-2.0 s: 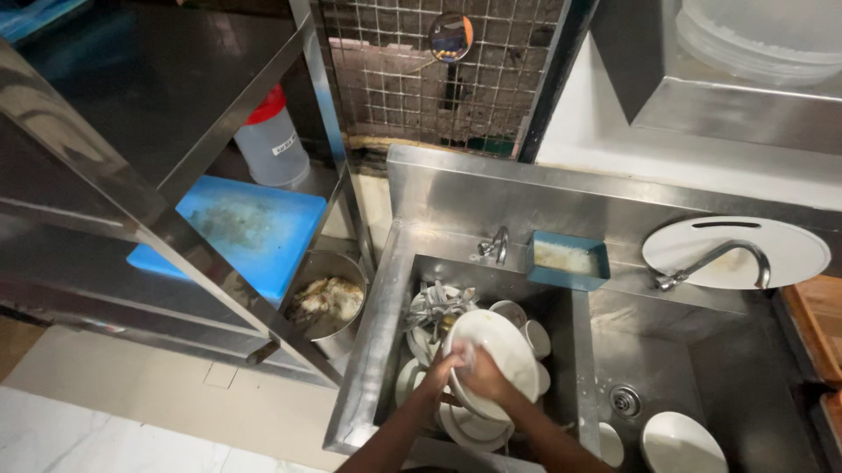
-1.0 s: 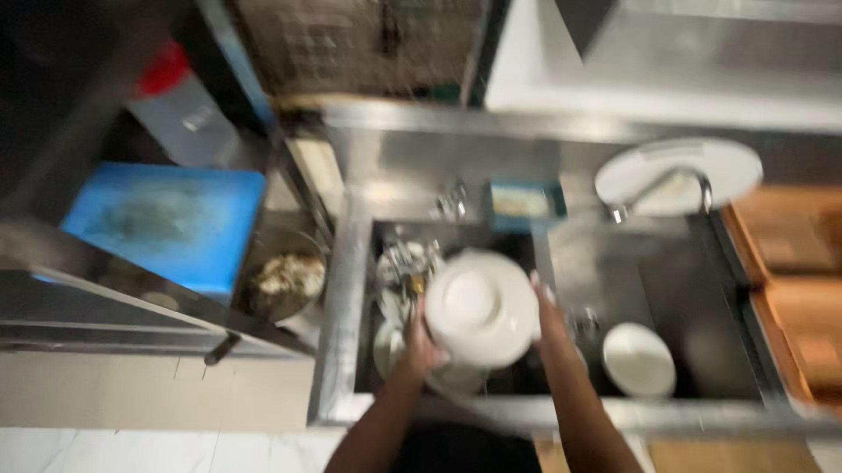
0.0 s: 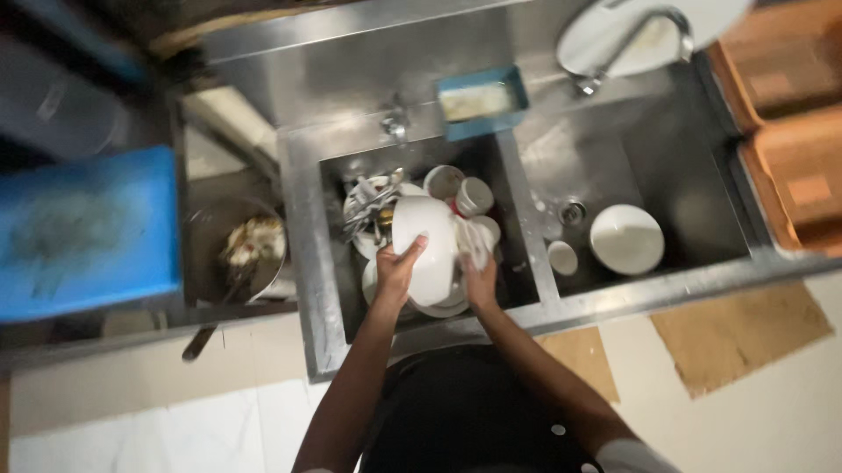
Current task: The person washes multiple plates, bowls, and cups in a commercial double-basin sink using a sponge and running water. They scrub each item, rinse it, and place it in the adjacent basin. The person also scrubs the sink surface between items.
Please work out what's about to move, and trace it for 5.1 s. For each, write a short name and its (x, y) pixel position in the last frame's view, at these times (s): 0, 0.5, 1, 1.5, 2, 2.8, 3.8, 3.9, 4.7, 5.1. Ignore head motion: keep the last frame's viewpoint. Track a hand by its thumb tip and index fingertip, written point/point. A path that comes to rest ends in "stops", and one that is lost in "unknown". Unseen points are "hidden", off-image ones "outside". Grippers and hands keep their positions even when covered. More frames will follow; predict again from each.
large white bowl: (425, 248) (499, 240) (624, 230) (653, 249) stops
soapy sponge: (472, 242) (513, 283) (594, 284) (610, 275) (597, 256) (423, 249) (432, 261) (458, 223) (571, 238) (638, 247)
small white bowl: (475, 196) (475, 196) (475, 196) (475, 196) (486, 204) (416, 239) (423, 236) (438, 235) hidden hidden
left hand: (422, 241)/(424, 234) (511, 285)/(510, 273) (601, 268)/(603, 262) (464, 238)/(453, 233) (463, 214)/(454, 204) (419, 242)/(424, 236) (423, 210)/(440, 226) (424, 208)/(435, 205) unknown
right hand: (473, 248)/(472, 236) (530, 273)/(514, 268) (603, 268)/(599, 270) (625, 257)/(620, 260) (601, 254)/(597, 252) (427, 244)/(420, 241) (424, 268)/(426, 238) (434, 228)/(439, 214) (542, 234)/(561, 223) (589, 238)/(606, 230)

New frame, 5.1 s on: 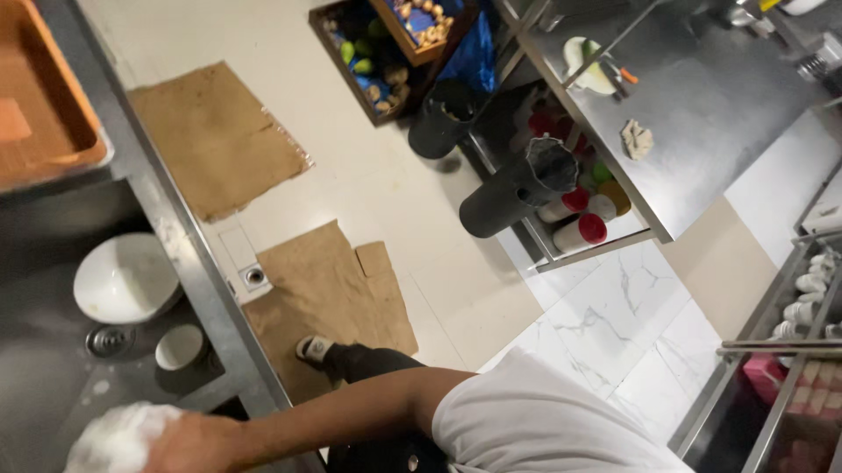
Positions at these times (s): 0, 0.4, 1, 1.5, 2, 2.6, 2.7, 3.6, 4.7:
soapy sponge: (116, 436) outside (218, 418) (239, 370) (205, 388) (197, 390) (188, 395) outside outside
small white bowl: hidden outside (180, 406) (235, 353) (225, 361) stops
right hand: outside outside (224, 435)/(205, 418) (245, 378)/(244, 359) (203, 403)/(199, 383) (190, 408)/(178, 388) (186, 417)/(171, 398) outside outside

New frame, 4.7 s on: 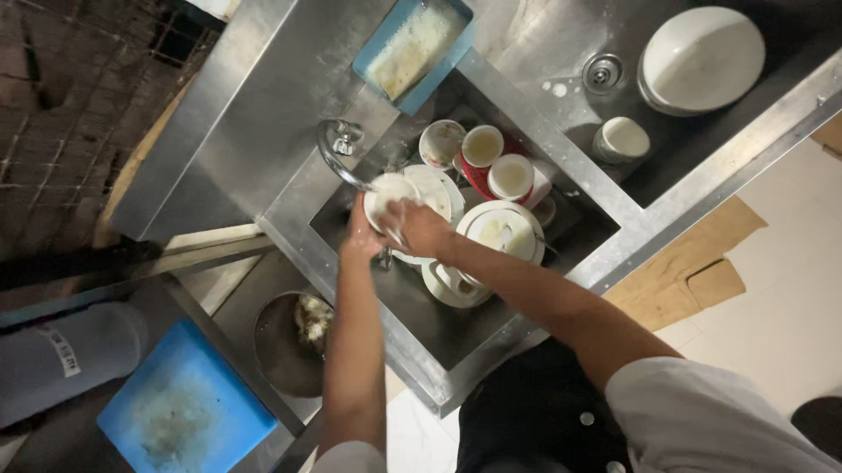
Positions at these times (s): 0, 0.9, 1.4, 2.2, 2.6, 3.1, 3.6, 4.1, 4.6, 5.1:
soapy sponge: (393, 221) (426, 223) (432, 207) (449, 228) (422, 221) (620, 139) (541, 133) (398, 198) (425, 227) (405, 218)
small white bowl: (389, 200) (417, 204) (422, 208) (454, 211) (416, 210) (638, 134) (614, 120) stops
small white bowl: (483, 146) (483, 146) (483, 146) (483, 146) (483, 146) (483, 146) (479, 154) (387, 197) (415, 217) (388, 213)
left hand: (365, 188)/(393, 191) (392, 188)/(420, 189) (406, 202)/(416, 194) (425, 200)/(445, 194) (395, 193)/(420, 194) (460, 160)/(453, 169) (473, 174)/(463, 178) (390, 205)/(382, 198) (394, 191)/(424, 190) (365, 202)/(406, 193)
right hand: (382, 234)/(384, 212) (415, 239)/(414, 211) (425, 209)/(419, 192) (440, 239)/(435, 214) (431, 244)/(409, 215) (612, 149)/(626, 134) (528, 158)/(528, 133) (413, 231)/(400, 220) (416, 234)/(410, 218) (397, 227)/(391, 214)

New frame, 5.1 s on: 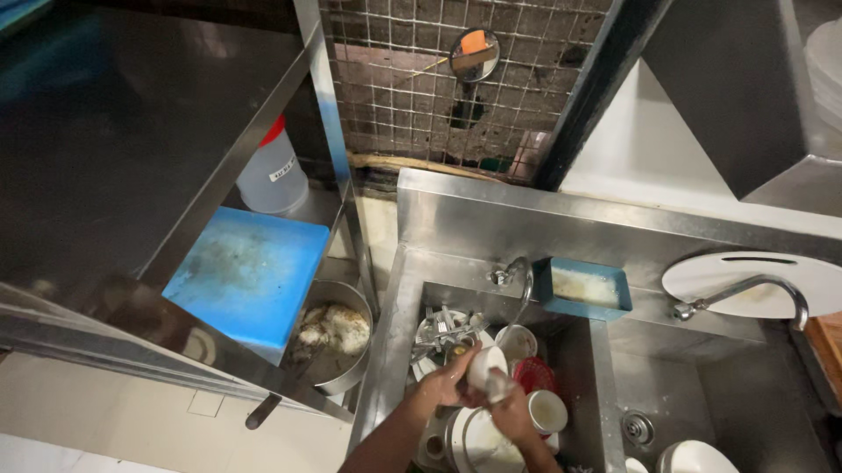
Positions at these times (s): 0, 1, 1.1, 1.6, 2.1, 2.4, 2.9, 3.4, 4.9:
soapy sponge: (497, 385) (513, 394) (502, 414) (603, 470) outside (538, 425) (489, 353) (498, 378) (507, 436)
small white bowl: (485, 368) (505, 384) (504, 394) outside outside outside stops
small white bowl: (546, 411) (546, 411) (546, 411) (546, 411) (540, 424) (524, 406) (487, 350) (488, 381) (514, 426)
left hand: (477, 344)/(497, 369) (502, 391)/(501, 374) (493, 387)/(498, 380) (488, 335)/(486, 334) (517, 422)/(508, 410) (505, 401)/(502, 386) (477, 344)/(480, 330) (486, 359)/(497, 360) (520, 382)/(521, 410)
right hand: (488, 384)/(487, 371) (529, 387)/(515, 374) (500, 416)/(504, 396) (590, 465)/(603, 465) outside (531, 441)/(541, 414) (465, 354)/(466, 346) (490, 371)/(486, 369) (494, 452)/(507, 423)

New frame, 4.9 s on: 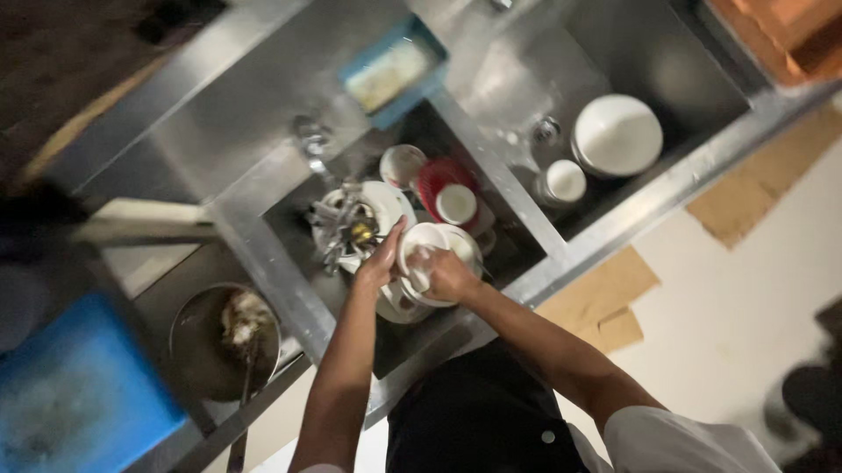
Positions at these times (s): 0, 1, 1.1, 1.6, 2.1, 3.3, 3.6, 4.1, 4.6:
soapy sponge: (420, 267) (385, 34) (386, 41) (386, 241) (384, 229) (371, 232) (390, 238) (420, 246) (465, 229)
small white bowl: (424, 250) (565, 178) stops
small white bowl: (457, 204) (438, 217) (417, 215) (371, 207) (382, 237) (383, 250) (391, 254) (413, 262) (467, 218)
left hand: (398, 213)/(423, 229) (422, 227)/(411, 218) (407, 229)/(395, 217) (367, 213)/(364, 212) (358, 219)/(382, 216) (358, 235)/(363, 233) (393, 252)/(371, 227) (393, 244)/(407, 234) (379, 211)/(383, 210)
right hand: (420, 287)/(411, 259) (388, 81)/(382, 63) (380, 65)/(377, 56) (387, 252)/(377, 227) (373, 240)/(367, 232) (364, 242)/(359, 226) (404, 225)/(383, 229) (412, 254)/(410, 247) (454, 242)/(456, 229)

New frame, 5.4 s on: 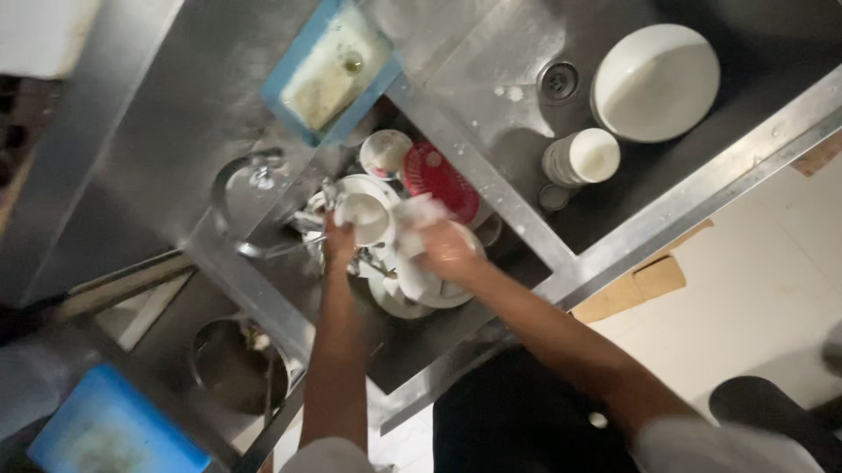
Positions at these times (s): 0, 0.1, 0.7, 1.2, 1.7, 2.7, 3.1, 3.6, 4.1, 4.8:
soapy sponge: (417, 218) (345, 243) (314, 253) (321, 278) (313, 259) (478, 199) (502, 125) (499, 150) (509, 111) (499, 103)
small white bowl: (362, 218) (330, 221) (309, 241) (313, 256) (314, 256) (469, 181) (497, 147) (502, 151) (486, 140) hidden
left hand: (358, 219)/(347, 205) (328, 227)/(317, 211) (286, 234)/(316, 220) (288, 245)/(327, 234) (289, 256)/(310, 236) (285, 215)/(296, 219) (314, 220)/(333, 223) (322, 213)/(323, 217) (325, 232)/(323, 230) (370, 217)/(375, 215)
right hand: (420, 249)/(402, 221) (371, 272)/(341, 245) (309, 269)/(312, 244) (312, 301)/(306, 266) (294, 289)/(295, 258) (463, 208)/(469, 190) (486, 140)/(490, 134) (497, 166)/(505, 161) (490, 137)/(493, 129) (485, 127)/(487, 109)

